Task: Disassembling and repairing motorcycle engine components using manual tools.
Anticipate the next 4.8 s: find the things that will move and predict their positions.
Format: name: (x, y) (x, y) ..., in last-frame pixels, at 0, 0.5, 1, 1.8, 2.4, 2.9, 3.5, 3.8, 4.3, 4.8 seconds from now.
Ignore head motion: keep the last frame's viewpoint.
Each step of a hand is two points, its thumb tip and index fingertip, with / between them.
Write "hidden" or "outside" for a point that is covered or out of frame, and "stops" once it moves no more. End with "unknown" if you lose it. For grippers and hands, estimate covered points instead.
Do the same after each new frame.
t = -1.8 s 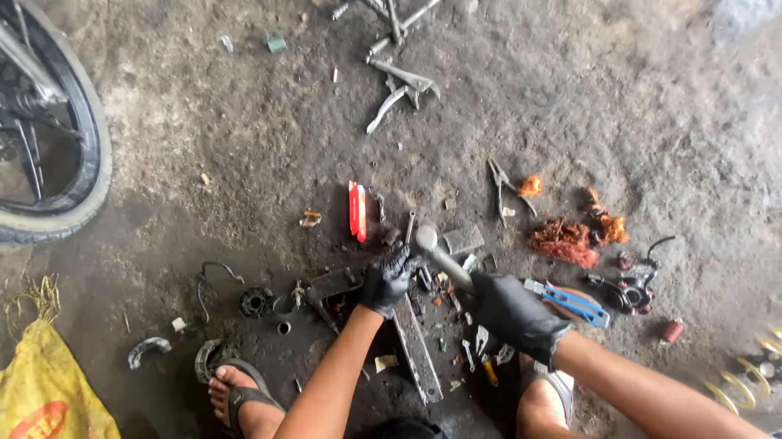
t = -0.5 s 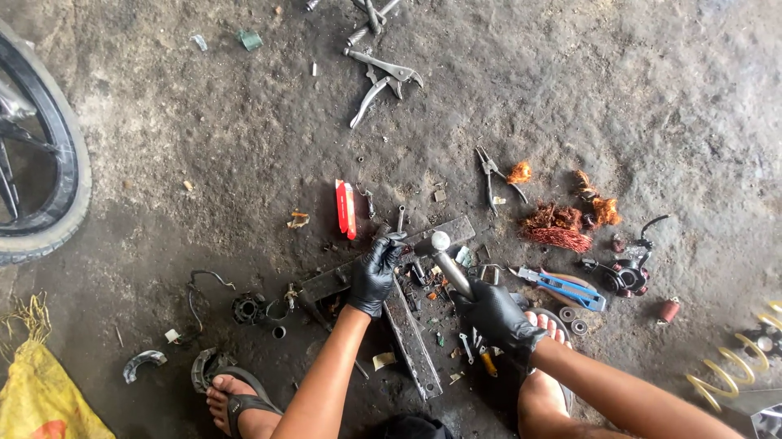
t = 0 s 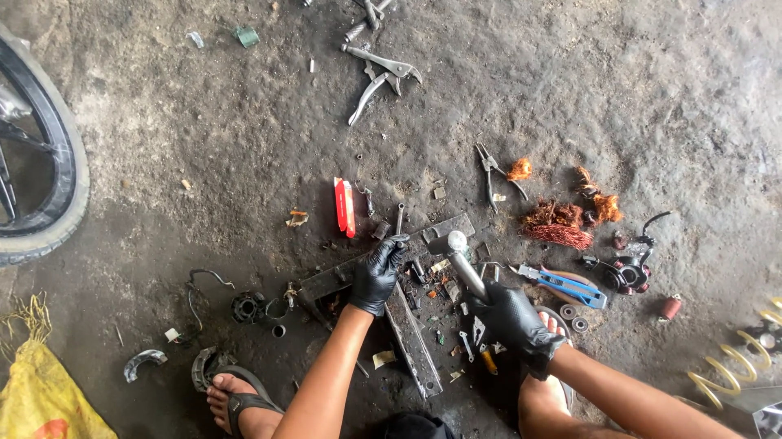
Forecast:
metal hammer: (463, 265) (442, 259) (429, 258) (431, 250) (437, 256) (438, 249) (433, 259) (449, 246) (447, 264) (460, 264)
right hand: (467, 300)/(474, 303) (455, 295)/(458, 280) (447, 294)/(448, 287) (449, 284)/(457, 284) (457, 290)/(453, 290) (449, 282)/(458, 276) (449, 289)/(453, 281) (451, 279)/(460, 282) (452, 298)/(460, 303) (463, 299)/(466, 295)

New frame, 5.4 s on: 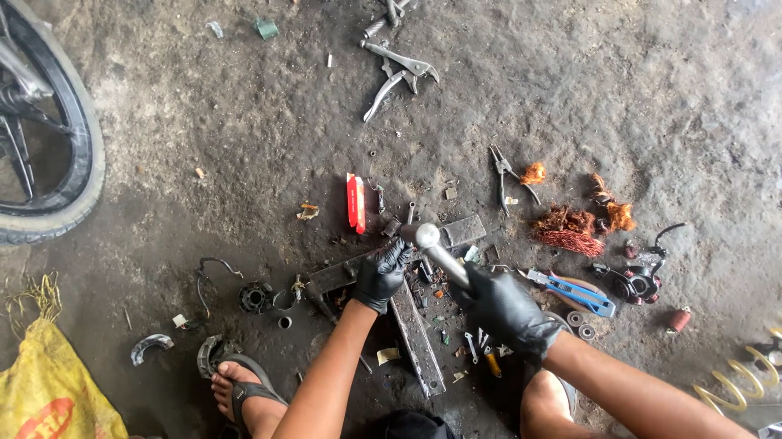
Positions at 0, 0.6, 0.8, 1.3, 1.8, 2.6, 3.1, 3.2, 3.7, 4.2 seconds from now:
metal hammer: (442, 256) (443, 248) (444, 262) (444, 252) (456, 258) (473, 262) (445, 260) (440, 261) (434, 258) (435, 251)
right hand: (460, 281)/(461, 291) (456, 287)/(461, 272) (462, 294)/(456, 285) (455, 285)/(461, 281) (462, 293)/(471, 292) (479, 299)/(484, 295) (461, 295)/(460, 284) (462, 295)/(462, 293) (454, 292)/(460, 286) (451, 288)/(452, 269)

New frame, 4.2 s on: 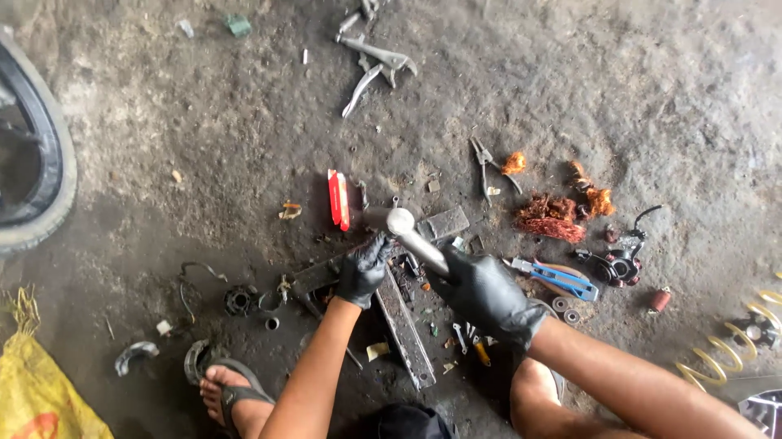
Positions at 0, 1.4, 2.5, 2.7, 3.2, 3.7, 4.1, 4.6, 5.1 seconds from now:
metal hammer: (419, 243) (418, 246) (423, 243) (428, 233) (421, 243) (426, 250) (435, 262) (455, 279) (465, 278)
small steel chisel: hidden hidden hidden (392, 232) (389, 232) (387, 232) (385, 232) (349, 237) (376, 232)
left hand: (386, 245)/(392, 234) (387, 245)/(389, 233) (387, 243)/(392, 230) (392, 241)/(394, 230) (389, 243)/(393, 233) (391, 249)/(397, 237) (387, 240)/(389, 234) (345, 236)/(353, 230) (381, 243)/(379, 230)
right hand: (436, 278)/(437, 260) (437, 280)/(441, 274) (436, 275)/(438, 268) (435, 267)/(439, 253) (437, 273)/(441, 258) (443, 278)/(450, 275) (450, 296)/(453, 286) (461, 311)/(463, 304) (472, 310)/(473, 309)

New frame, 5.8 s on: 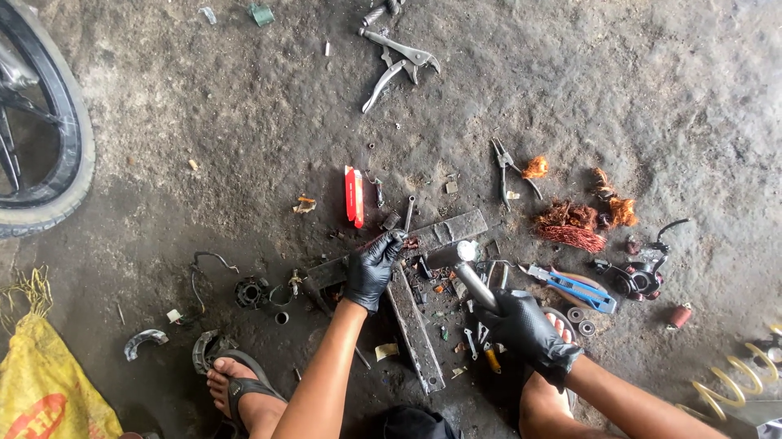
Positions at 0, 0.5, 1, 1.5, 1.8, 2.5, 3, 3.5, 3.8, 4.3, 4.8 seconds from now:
metal hammer: (472, 277) (455, 258) (433, 254) (427, 249) (424, 241) (423, 240) (447, 241) (432, 250) (433, 256) (435, 246) (449, 257)
right hand: (476, 310)/(484, 314) (467, 298)/(467, 287) (449, 290)/(455, 280) (445, 282)/(449, 262) (445, 272)/(446, 270) (445, 276)/(448, 266) (447, 273)/(449, 251) (452, 280)/(457, 278) (454, 284)/(458, 273) (455, 279)/(454, 260) (463, 290)/(466, 282)

